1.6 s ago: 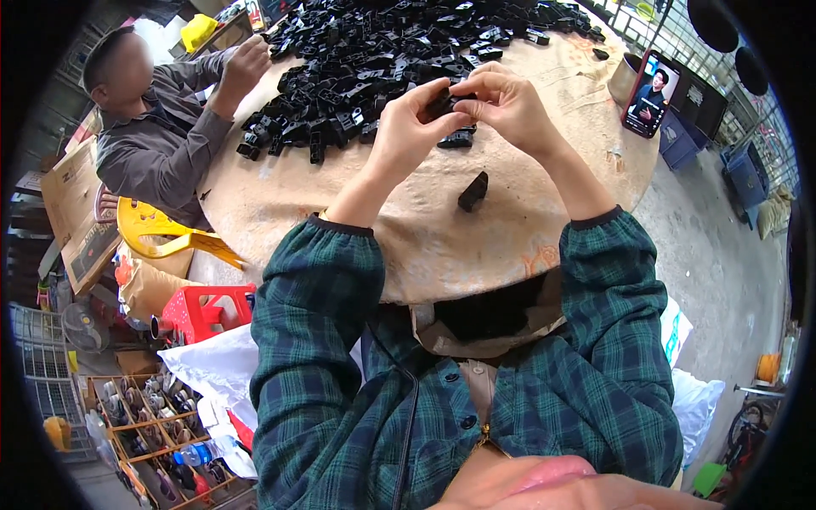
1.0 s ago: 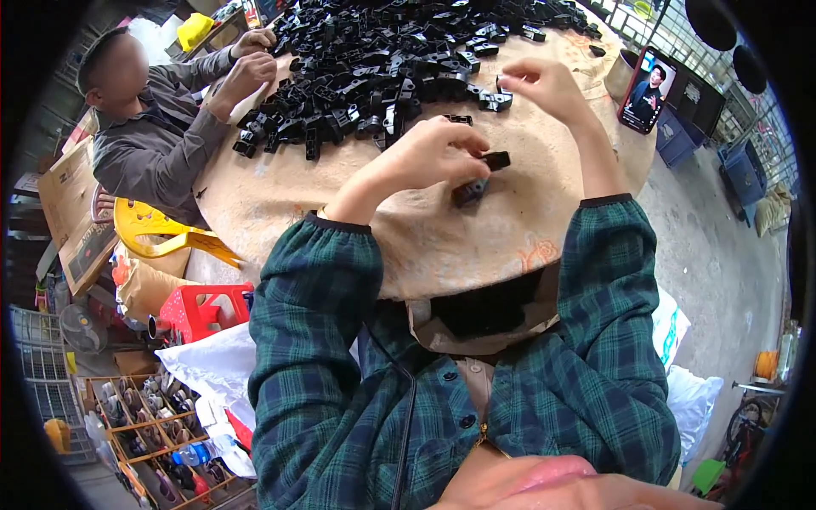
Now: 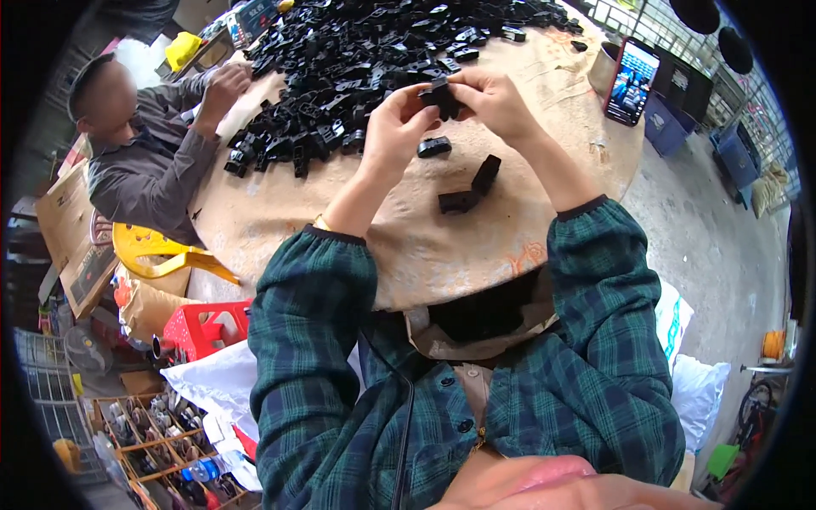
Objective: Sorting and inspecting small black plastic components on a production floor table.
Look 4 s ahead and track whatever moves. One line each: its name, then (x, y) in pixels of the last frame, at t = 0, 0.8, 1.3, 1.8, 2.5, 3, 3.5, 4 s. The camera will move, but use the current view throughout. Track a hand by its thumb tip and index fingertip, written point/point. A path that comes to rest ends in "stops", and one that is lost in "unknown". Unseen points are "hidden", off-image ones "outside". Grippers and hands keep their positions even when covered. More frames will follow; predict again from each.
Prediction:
small black plastic housing: (440, 98) (432, 104) (456, 198) stops
small black plastic housing: (435, 147) (435, 147) (431, 140) (428, 135) (416, 91) (421, 95) (419, 91) (421, 102)
left hand: (432, 108)/(431, 89) (412, 88)/(428, 83) (454, 165)/(447, 150) (433, 142)/(427, 125) (409, 96)/(404, 82) (419, 110)/(412, 86) (419, 103)/(409, 79) (426, 106)/(420, 79)
right hand: (450, 87)/(439, 87) (434, 85)/(423, 67) (471, 95)/(477, 75) (455, 97)/(448, 68) (433, 106)/(425, 78) (436, 107)/(425, 80) (439, 106)/(426, 79) (430, 122)/(416, 88)

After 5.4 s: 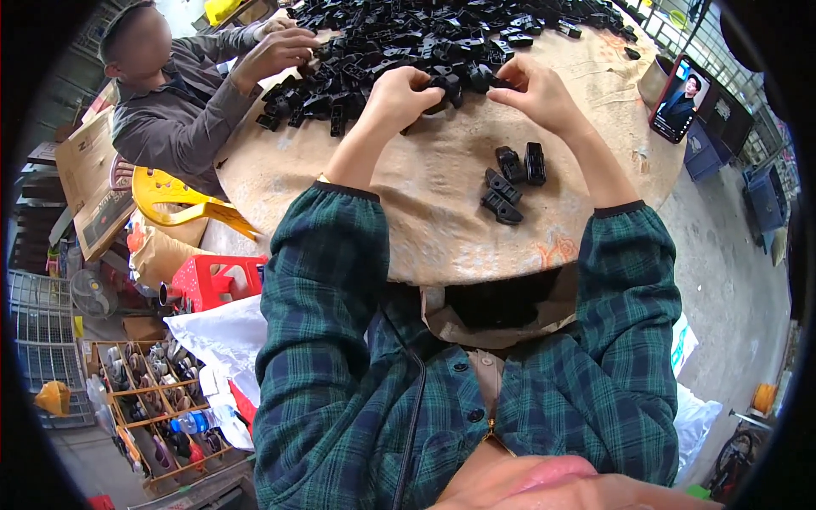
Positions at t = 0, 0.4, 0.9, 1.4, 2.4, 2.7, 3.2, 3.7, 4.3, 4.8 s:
small black plastic housing: (436, 88) (477, 80) (483, 73) (484, 71) (466, 91) (474, 172) stops
small black plastic housing: hidden hidden hidden hidden hidden hidden (475, 97) (481, 93) (479, 74) (478, 70)
small black plastic insert: hidden hidden (511, 114) (511, 114) (511, 114) (506, 114) (503, 104) (495, 93) hidden hidden
left hand: (439, 92)/(426, 84) (466, 81)/(471, 76) (471, 82)/(474, 81) (467, 84)/(463, 64) (464, 79)/(468, 75) (468, 110)/(468, 100) (452, 105)/(465, 83) (475, 99)/(477, 86) (473, 77)/(475, 66) (470, 73)/(473, 60)
right hand: (493, 93)/(504, 77) (475, 90)/(473, 64) (477, 90)/(473, 55) (486, 80)/(479, 52) (503, 62)/(503, 42) (506, 117)/(502, 99) (505, 109)/(504, 98) (496, 98)/(490, 84) (487, 78)/(486, 62) (488, 80)/(488, 62)

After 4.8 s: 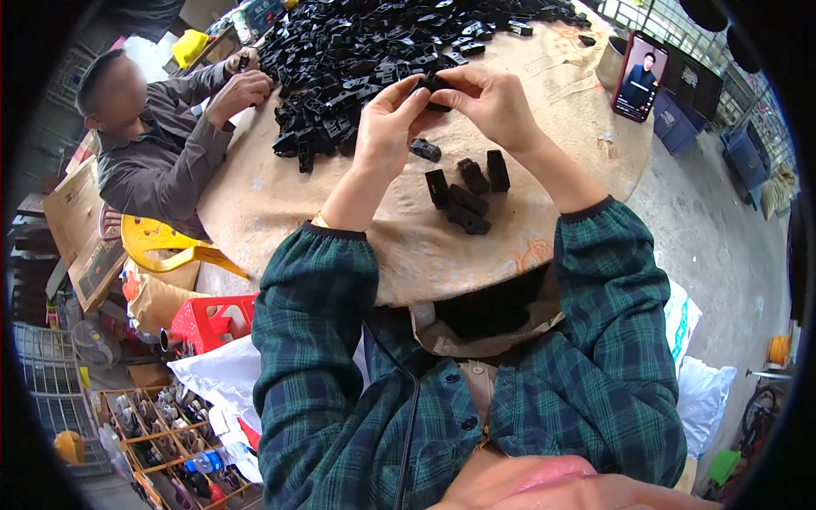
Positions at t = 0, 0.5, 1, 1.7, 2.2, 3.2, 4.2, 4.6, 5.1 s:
small black plastic housing: (431, 87) (430, 85) (429, 80) (408, 85) (492, 182) (505, 204) stops
small black plastic housing: hidden hidden hidden hidden hidden (407, 101) (444, 92) (429, 93) (428, 92)
left hand: (422, 91)/(424, 78) (425, 89)/(422, 70) (419, 84)/(425, 71) (426, 86)/(422, 78) (490, 167)/(494, 143) (408, 111)/(399, 99) (446, 95)/(451, 93) (436, 105)/(435, 97) (432, 105)/(432, 104)
right hand: (440, 96)/(438, 77) (443, 89)/(441, 69) (445, 88)/(444, 64) (432, 105)/(427, 80) (482, 78)/(470, 59) (447, 93)/(433, 87) (453, 95)/(437, 73) (446, 96)/(434, 81) (445, 97)/(430, 78)

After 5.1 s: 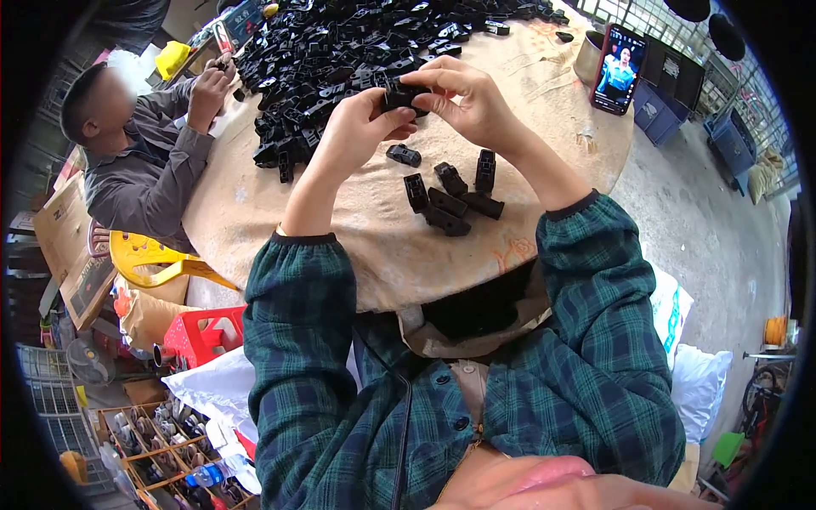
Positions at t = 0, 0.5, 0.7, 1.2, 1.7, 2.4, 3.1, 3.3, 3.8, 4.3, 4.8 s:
small black plastic housing: (403, 96) (405, 99) (400, 95) (399, 97) (400, 101) (366, 108) (394, 196) stops
small black plastic housing: hidden hidden hidden hidden hidden hidden hidden hidden hidden (355, 67) (402, 100)
small black plastic insert: (404, 156) (404, 156) (404, 156) (404, 156) (404, 156) (404, 156) (412, 135) (406, 117) (424, 98) (443, 72) (410, 83)
left hand: (408, 109)/(408, 108) (410, 117)/(411, 113) (409, 114)/(409, 110) (410, 110)/(407, 103) (404, 98)/(413, 91) (376, 99)/(380, 94) (344, 105)/(336, 92) (356, 96)/(353, 78) (383, 78)/(362, 74) (362, 78)/(359, 58) (401, 100)/(404, 92)
right hand: (420, 100)/(405, 81) (418, 102)/(404, 84) (419, 102)/(404, 83) (424, 105)/(410, 85) (419, 109)/(401, 87) (415, 98)/(402, 93) (423, 137)/(410, 123) (422, 125)/(404, 107) (422, 110)/(407, 91) (423, 83)/(425, 73) (421, 88)/(414, 67)

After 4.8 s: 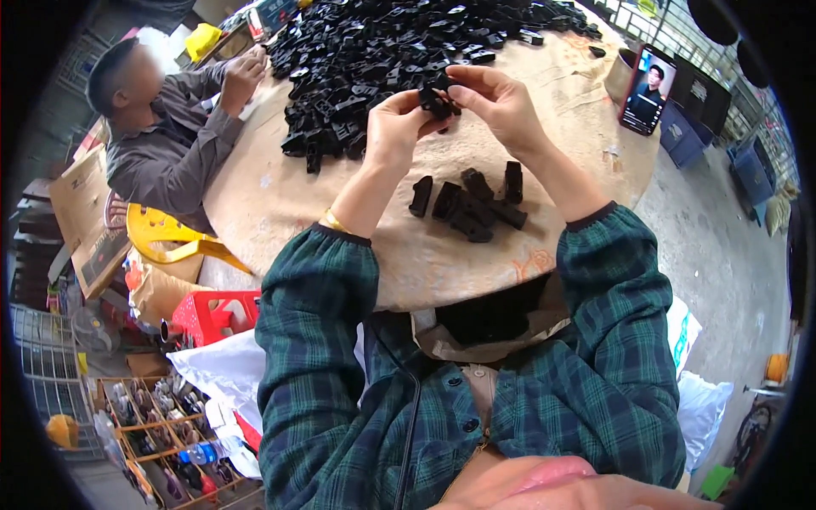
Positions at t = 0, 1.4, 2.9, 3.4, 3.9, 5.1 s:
small black plastic housing: (435, 102) (431, 119) (465, 167) (449, 171) stops
small black plastic housing: hidden hidden hidden (432, 120) (422, 92) (422, 91)
left hand: (433, 102)/(437, 94) (443, 122)/(448, 127) (473, 166)/(476, 153) (440, 121)/(434, 103) (408, 84)/(420, 82) (439, 105)/(439, 99)
right hand: (454, 92)/(448, 71) (450, 120)/(426, 93) (486, 69)/(477, 54) (449, 70)/(440, 57) (435, 100)/(420, 71) (443, 100)/(432, 68)

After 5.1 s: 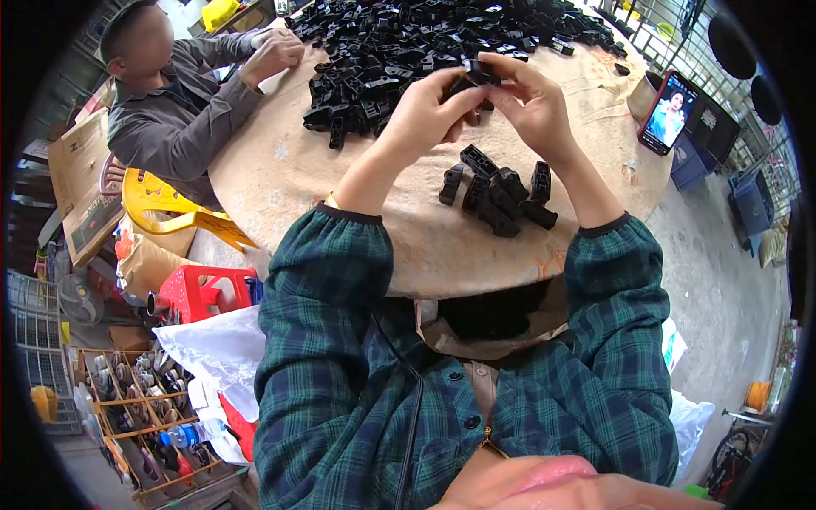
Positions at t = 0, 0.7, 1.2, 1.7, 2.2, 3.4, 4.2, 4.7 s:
small black plastic housing: (469, 80) (469, 73) (468, 73) (464, 76) (453, 161) (453, 161) (453, 161) hidden
small black plastic housing: hidden hidden hidden hidden hidden (494, 67) (467, 82) (481, 126)
left hand: (482, 96)/(479, 91) (473, 93)/(471, 73) (469, 87)/(463, 70) (460, 75)/(459, 63) (471, 115)/(465, 101) (486, 77)/(484, 69) (463, 73)/(473, 71) (495, 139)/(494, 112)
right hand: (486, 92)/(479, 59) (484, 86)/(481, 60) (485, 89)/(480, 60) (488, 84)/(483, 60) (484, 91)/(484, 71) (518, 66)/(521, 53) (483, 92)/(473, 67) (514, 65)/(512, 43)

